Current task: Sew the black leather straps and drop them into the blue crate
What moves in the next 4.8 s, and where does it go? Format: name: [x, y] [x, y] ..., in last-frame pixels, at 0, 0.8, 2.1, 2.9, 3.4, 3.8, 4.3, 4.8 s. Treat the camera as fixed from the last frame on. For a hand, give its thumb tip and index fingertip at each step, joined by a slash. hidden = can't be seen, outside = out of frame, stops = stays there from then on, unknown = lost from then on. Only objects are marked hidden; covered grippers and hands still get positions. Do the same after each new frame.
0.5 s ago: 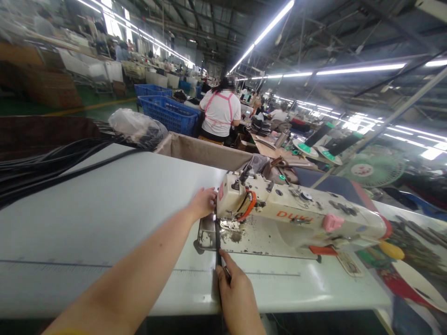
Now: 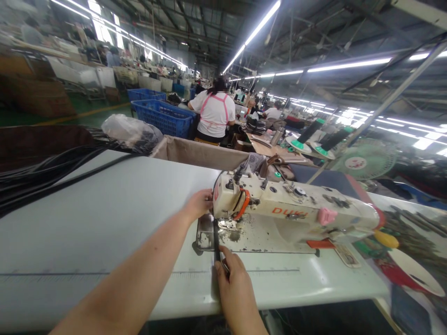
black leather strap: [217, 181] [176, 189] [164, 202] outside hidden hidden hidden hidden
black leather strap: [217, 240] [216, 235] [215, 227] hidden hidden hidden [215, 231] [217, 238]
small metal thread snips: [225, 266] [197, 253] [210, 272] hidden hidden hidden [214, 272] [230, 269]
left hand: [212, 203]/[214, 203] [185, 209]/[181, 211] [132, 242]/[136, 234] outside unknown
right hand: [221, 262]/[219, 246] [199, 253]/[193, 263] [220, 272]/[216, 246] unknown

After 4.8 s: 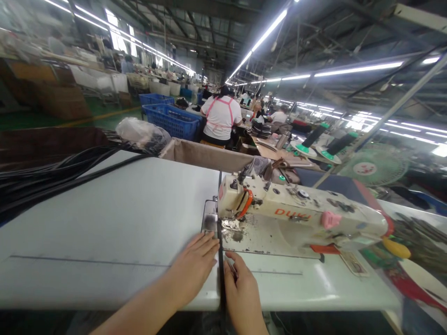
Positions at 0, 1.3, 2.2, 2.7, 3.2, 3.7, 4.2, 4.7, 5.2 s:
black leather strap: [220, 237] [218, 211] [217, 212] [216, 202] [205, 183] [196, 192] [195, 203] [200, 213] [187, 221]
small metal thread snips: [232, 268] [237, 268] [236, 270] [237, 270] [237, 271] [236, 271] [234, 271] [236, 274] [282, 325]
left hand: [215, 258]/[221, 244] [223, 271]/[222, 239] [216, 243]/[220, 228] [219, 213]/[226, 211] [214, 218]/[216, 218] [209, 222]/[212, 223] [210, 237]/[215, 233] [213, 248]/[219, 235] [218, 273]/[220, 242]
right hand: [227, 261]/[224, 253] [228, 258]/[224, 265] [229, 261]/[224, 267] [231, 261]/[225, 267] [230, 262]/[225, 266] [230, 265]/[224, 268] [232, 268]/[224, 267] [231, 266]/[224, 271] [269, 303]/[259, 310]

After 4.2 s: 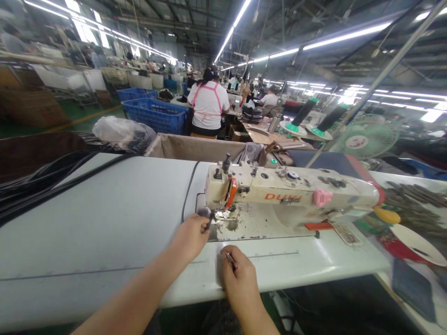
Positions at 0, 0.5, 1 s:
black leather strap: [186, 198] [192, 208] [178, 217]
small metal thread snips: [230, 260] [232, 263] [280, 303]
left hand: [205, 230]/[210, 225] [209, 240]/[214, 226] [215, 263]/[215, 233]
right hand: [227, 257]/[220, 257] [226, 256]/[220, 261] [266, 285]/[258, 292]

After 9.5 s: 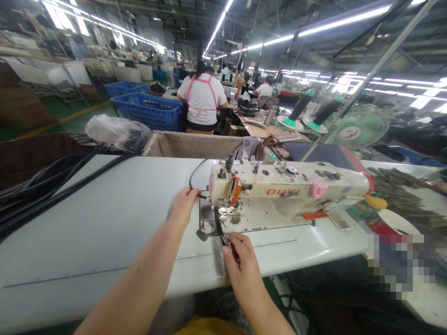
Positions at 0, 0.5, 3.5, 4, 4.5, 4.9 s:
black leather strap: [193, 173] [168, 188] hidden hidden hidden hidden
black leather strap: [219, 226] [218, 220] [217, 213] [217, 220] [219, 222] [218, 224]
small metal thread snips: [234, 252] [198, 234] [221, 254] [222, 253] [230, 250] [233, 250]
left hand: [198, 187]/[197, 193] [178, 211]/[176, 213] [12, 256]/[14, 248] [212, 237]/[218, 222] [219, 241]/[220, 222] [221, 242]/[219, 222]
right hand: [226, 246]/[223, 238] [200, 227]/[194, 241] [223, 244]/[221, 227] [224, 247]/[222, 228] [225, 244]/[224, 232] [229, 243]/[225, 234]

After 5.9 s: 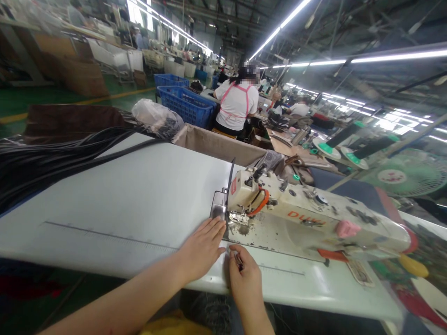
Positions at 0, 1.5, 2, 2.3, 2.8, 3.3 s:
black leather strap: [228, 203] [231, 176] [216, 173] [207, 183] [202, 189] [212, 197]
left hand: [226, 247]/[227, 226] [232, 204]/[240, 198] [221, 209]/[223, 209] [218, 213]/[221, 214] [218, 220]/[221, 219] [224, 237]/[224, 221]

